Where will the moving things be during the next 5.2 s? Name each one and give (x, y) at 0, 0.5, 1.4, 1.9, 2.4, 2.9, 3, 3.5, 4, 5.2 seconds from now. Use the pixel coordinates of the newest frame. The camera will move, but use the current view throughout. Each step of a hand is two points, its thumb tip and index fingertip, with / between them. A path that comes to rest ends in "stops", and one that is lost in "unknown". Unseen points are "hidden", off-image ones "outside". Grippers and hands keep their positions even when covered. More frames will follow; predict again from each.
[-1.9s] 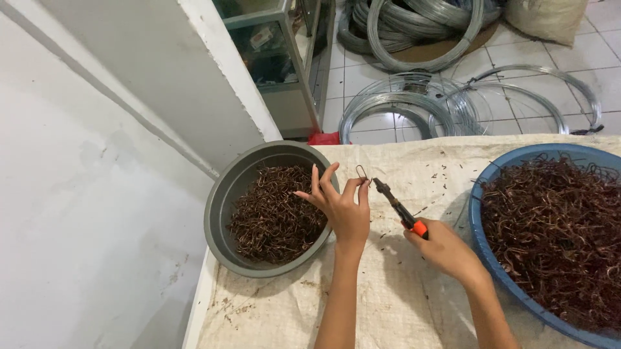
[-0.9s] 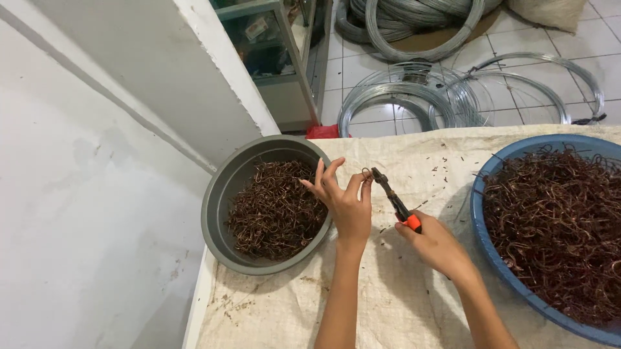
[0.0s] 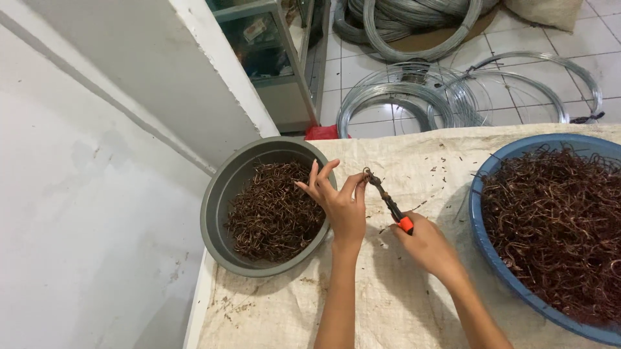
black and orange wire cutters: (398, 214) (398, 214) (399, 213) (397, 212) (397, 212) (396, 213) (396, 213) (398, 213) (400, 215) (404, 237)
small hooked copper wire piece: (367, 172) (363, 171) (365, 172) (363, 174) (361, 173) (361, 173) (360, 173) (364, 173) (368, 173) (387, 182)
left hand: (366, 178)/(364, 180) (365, 179)/(362, 178) (366, 179)/(365, 178) (365, 177)/(364, 177) (364, 177)/(362, 177) (364, 178)/(363, 178) (364, 178)/(361, 178) (368, 181)/(363, 176) (376, 180)/(368, 181) (393, 187)/(383, 186)
right hand: (395, 228)/(397, 224) (394, 229)/(397, 223) (397, 228)/(400, 228) (394, 226)/(397, 224) (394, 228)/(397, 223) (393, 227)/(397, 225) (393, 228)/(396, 224) (393, 229)/(396, 228) (396, 232)/(402, 236) (403, 263)/(399, 261)

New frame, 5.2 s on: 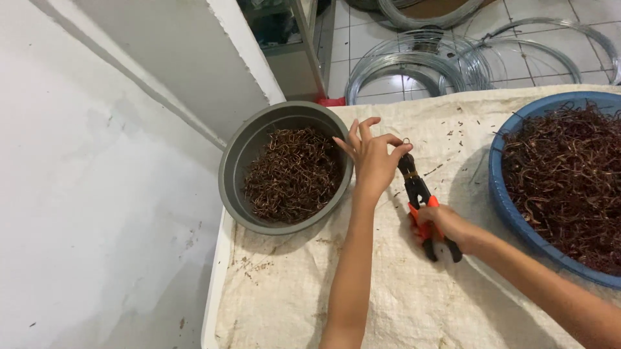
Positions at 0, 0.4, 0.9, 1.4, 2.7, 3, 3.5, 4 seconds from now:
small hooked copper wire piece: (406, 142) (414, 139) (399, 149) (381, 144) hidden hidden hidden hidden
left hand: (412, 148)/(402, 147) (418, 144)/(409, 145) (403, 154)/(395, 152) (383, 150)/(375, 150) (426, 142)/(428, 118) (311, 176)/(308, 169) (300, 195)/(290, 185) (292, 192)/(288, 186)
right hand: (418, 224)/(413, 222) (406, 221)/(399, 218) (401, 223)/(405, 229) (411, 212)/(418, 216) (412, 212)/(417, 190) (370, 190)/(363, 177) (326, 181)/(323, 172) (328, 181)/(316, 174)

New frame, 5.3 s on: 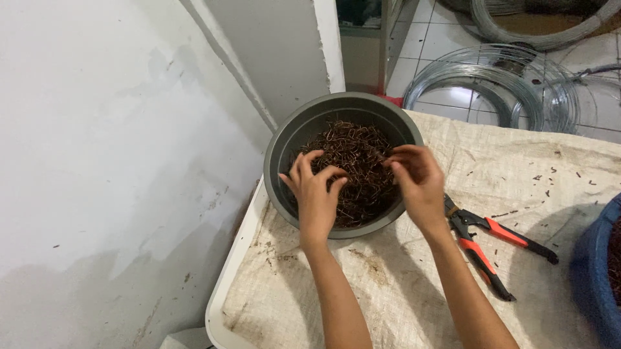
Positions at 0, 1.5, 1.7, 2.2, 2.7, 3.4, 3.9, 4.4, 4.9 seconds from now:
left hand: (347, 178)/(346, 175) (353, 174)/(349, 182) (347, 173)/(343, 180) (337, 178)/(330, 178) (324, 180)/(322, 179) (322, 206)/(312, 191) (319, 205)/(316, 201) (311, 193)/(307, 193) (333, 167)/(328, 170)
right hand: (393, 164)/(396, 149) (369, 180)/(378, 161) (368, 188)/(374, 174) (356, 205)/(356, 197) (350, 197)/(348, 186) (352, 182)/(354, 167) (346, 189)/(348, 179) (350, 184)/(350, 175) (372, 167)/(362, 159)

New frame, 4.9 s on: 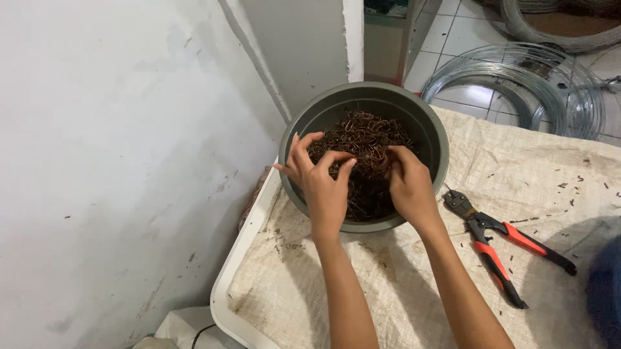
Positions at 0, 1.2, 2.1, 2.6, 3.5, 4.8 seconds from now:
longer bent copper wire piece: hidden (470, 190) (525, 205) (517, 199) (517, 179) (503, 192)
left hand: (356, 158)/(350, 161) (480, 184)/(469, 176) (451, 152)/(517, 145) (502, 167)/(529, 161) (504, 196)/(495, 189) (499, 201)/(491, 199)
right hand: (395, 162)/(384, 152) (464, 197)/(470, 181) (528, 206)/(526, 193) (526, 210)/(519, 195) (601, 191)/(521, 173) (516, 199)/(512, 193)

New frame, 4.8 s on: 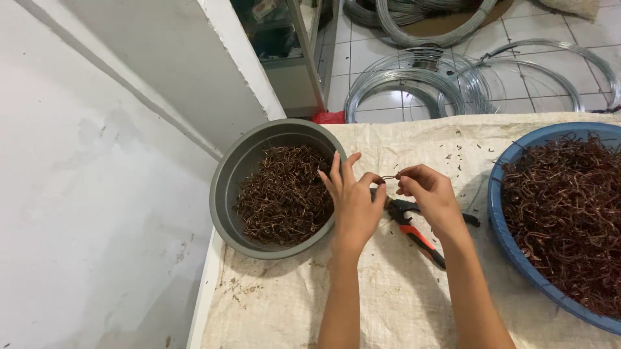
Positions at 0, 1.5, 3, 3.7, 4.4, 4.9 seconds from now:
left hand: (385, 186)/(380, 186) (391, 178)/(389, 182) (276, 190)/(275, 195) (259, 200)/(254, 201) (249, 199)/(251, 198) (267, 190)/(268, 189)
right hand: (400, 180)/(397, 176) (394, 195)/(390, 185) (342, 199)/(340, 199) (274, 184)/(275, 184) (273, 188)/(273, 185) (276, 181)/(282, 174)

